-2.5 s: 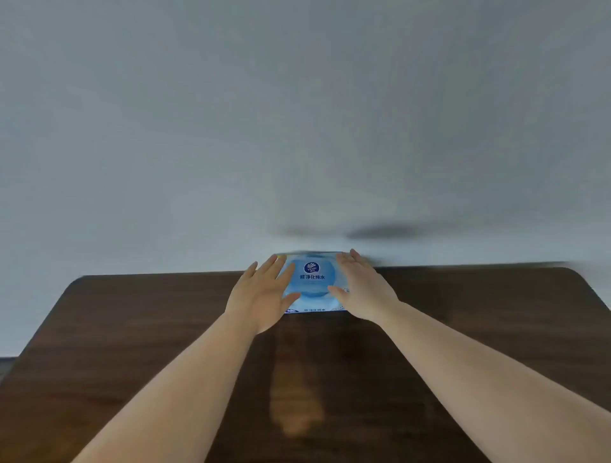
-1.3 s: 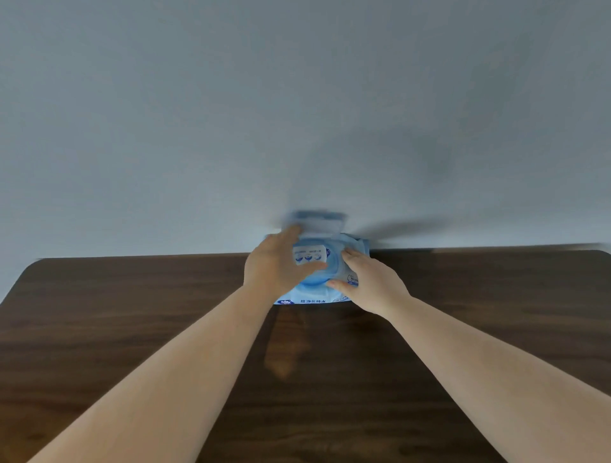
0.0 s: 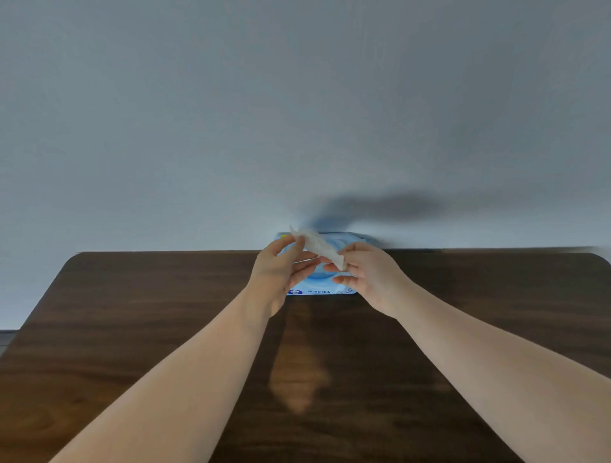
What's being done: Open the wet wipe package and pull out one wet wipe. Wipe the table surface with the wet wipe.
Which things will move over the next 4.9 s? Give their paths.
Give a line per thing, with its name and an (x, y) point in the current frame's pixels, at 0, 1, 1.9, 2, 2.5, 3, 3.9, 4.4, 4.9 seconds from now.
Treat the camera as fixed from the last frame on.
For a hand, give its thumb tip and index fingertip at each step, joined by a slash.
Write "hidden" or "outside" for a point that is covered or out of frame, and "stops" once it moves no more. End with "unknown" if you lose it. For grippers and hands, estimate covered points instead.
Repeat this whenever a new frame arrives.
white wet wipe: (320, 246) (272, 256) (80, 318) (68, 325) (175, 323) (426, 336) outside (397, 319) (185, 330)
left hand: (304, 239)/(309, 239) (226, 316)/(192, 287) (103, 415)/(36, 389) (103, 416)/(38, 389) (123, 414)/(75, 373) (358, 395)/(328, 326) (512, 389)/(473, 309) (379, 380)/(338, 312) (144, 447)/(79, 410)
right hand: (337, 259)/(336, 257) (272, 239)/(267, 245) (49, 339)/(64, 314) (40, 348)/(51, 320) (150, 348)/(158, 317) (396, 339)/(409, 312) (594, 338)/outside (373, 330)/(378, 301) (160, 356)/(164, 324)

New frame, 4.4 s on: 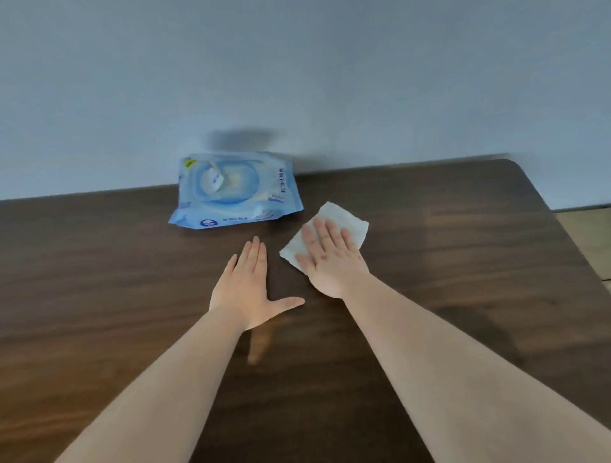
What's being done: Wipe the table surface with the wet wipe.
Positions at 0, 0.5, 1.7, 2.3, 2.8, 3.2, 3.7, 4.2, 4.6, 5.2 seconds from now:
white wet wipe: (326, 237) (84, 275) (244, 254) (524, 260) (574, 304) (435, 311) (115, 351) outside outside (334, 323)
left hand: (304, 295)/(263, 237) (34, 400)/outside (175, 356)/(128, 297) (433, 334)/(397, 256) (434, 339)/(397, 259) (332, 369)/(296, 285) outside outside outside (251, 425)/(217, 342)
right hand: (300, 250)/(306, 222) (54, 306)/(56, 272) (218, 268)/(226, 236) (493, 254)/(511, 237) (537, 293)/(557, 276) (407, 319)/(417, 285) (85, 388)/(90, 341) outside outside (305, 336)/(320, 297)

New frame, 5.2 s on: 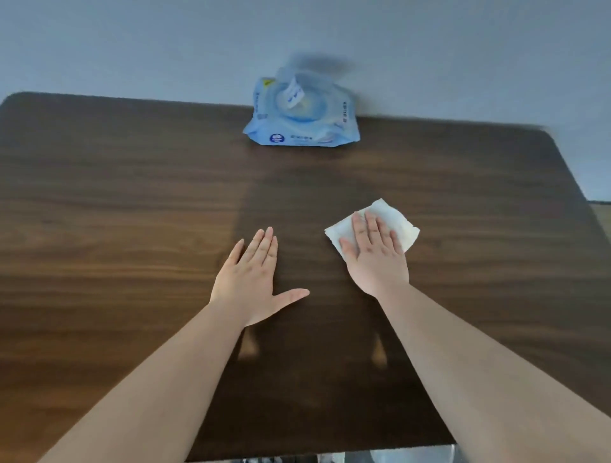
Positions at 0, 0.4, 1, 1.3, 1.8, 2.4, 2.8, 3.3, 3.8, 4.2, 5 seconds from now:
white wet wipe: (372, 230) (557, 260) (553, 275) (432, 248) (105, 249) outside (149, 267) (500, 307) (598, 315) (461, 300) (18, 308)
left hand: (309, 284)/(276, 228) (462, 291)/(426, 226) (454, 291)/(419, 226) (336, 296)/(292, 229) (97, 353)/(3, 315) (63, 363)/(13, 309) (122, 356)/(54, 307) (418, 348)/(375, 266) (472, 345)/(428, 265) (403, 354)/(360, 262) (48, 413)/outside
right hand: (347, 238)/(360, 211) (528, 253)/(544, 238) (522, 267)/(540, 251) (406, 255)/(415, 227) (76, 280)/(79, 243) outside (123, 295)/(123, 258) (469, 312)/(481, 281) (565, 306)/(583, 289) (432, 312)/(442, 278) outside

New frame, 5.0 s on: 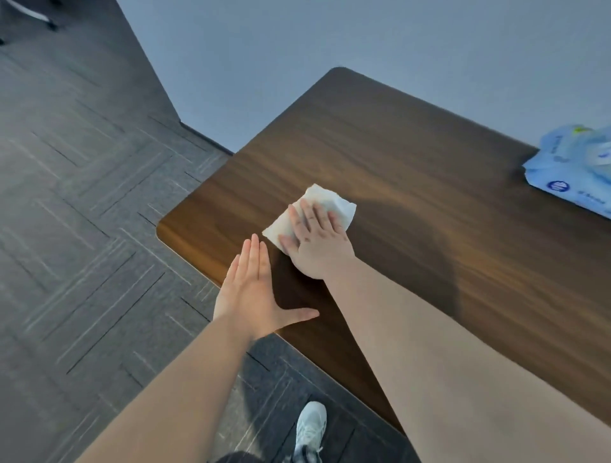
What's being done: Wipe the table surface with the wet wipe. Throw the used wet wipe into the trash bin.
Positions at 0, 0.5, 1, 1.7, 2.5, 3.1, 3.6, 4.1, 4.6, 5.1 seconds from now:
white wet wipe: (310, 219) (303, 221) (576, 395) outside (440, 354) (299, 260) (472, 350) outside outside outside
left hand: (320, 306)/(262, 234) (322, 311)/(267, 233) (510, 409)/(464, 293) outside (379, 346)/(341, 266) (296, 342)/(259, 250) (415, 375)/(394, 270) outside outside outside
right hand: (284, 233)/(293, 204) (275, 238)/(284, 208) (534, 394)/(554, 356) outside (404, 368)/(419, 324) (264, 283)/(274, 247) (434, 358)/(456, 320) outside outside outside

